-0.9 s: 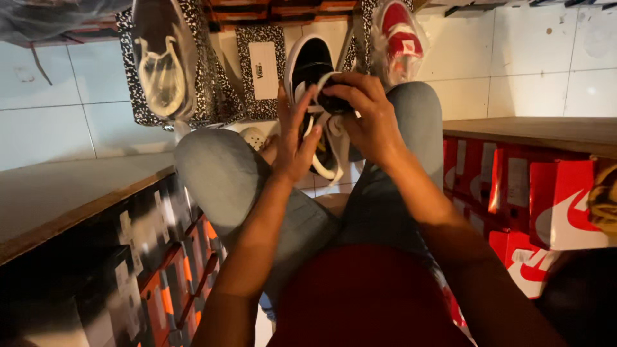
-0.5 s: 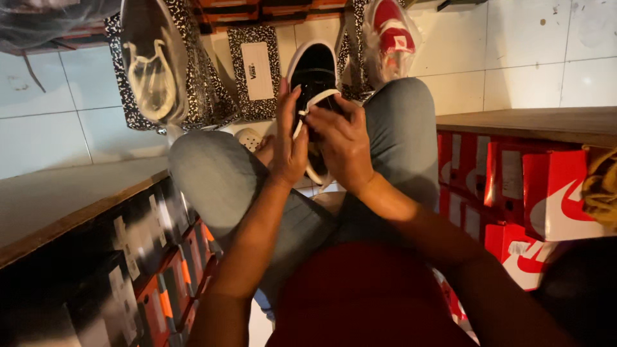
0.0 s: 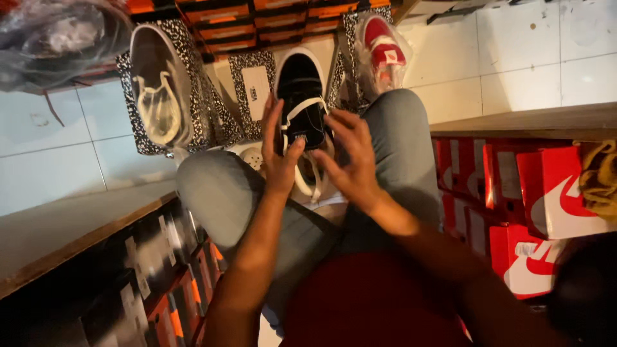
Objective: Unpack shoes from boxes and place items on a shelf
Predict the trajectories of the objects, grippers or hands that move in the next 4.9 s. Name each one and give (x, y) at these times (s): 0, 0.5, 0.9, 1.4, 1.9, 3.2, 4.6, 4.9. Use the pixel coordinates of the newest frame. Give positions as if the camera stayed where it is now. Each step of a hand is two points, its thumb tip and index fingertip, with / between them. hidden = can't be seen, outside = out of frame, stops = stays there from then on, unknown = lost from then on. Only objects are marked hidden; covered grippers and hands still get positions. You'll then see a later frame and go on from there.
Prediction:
black sneaker with white laces: (305, 120) (306, 134) (299, 134) (304, 133) (303, 139) (318, 136) (274, 128) (264, 126)
left hand: (305, 144)/(282, 106) (311, 148)/(275, 110) (320, 149)/(266, 107) (307, 134)/(268, 103) (305, 134)/(260, 104) (342, 176)/(300, 119) (241, 120)/(241, 118) (237, 121)/(216, 133)
right hand: (321, 154)/(330, 121) (327, 160)/(313, 147) (320, 157)/(317, 139) (302, 173)/(313, 133) (325, 151)/(320, 139) (333, 163)/(331, 161) (327, 179)/(323, 164) (303, 172)/(302, 168)

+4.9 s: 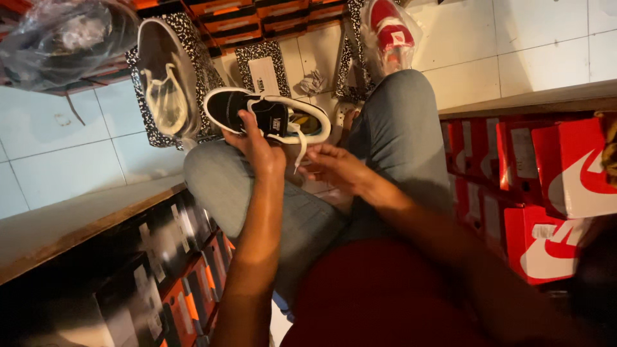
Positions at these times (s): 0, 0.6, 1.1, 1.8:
black sneaker with white laces: (268, 116) (277, 112) (284, 121) (304, 134)
left hand: (241, 111)/(222, 125) (262, 104)/(235, 108) (274, 102)/(242, 105) (271, 112)/(294, 103)
right hand: (309, 160)/(307, 157) (322, 134)/(328, 129) (309, 172)/(313, 157) (344, 166)/(343, 158)

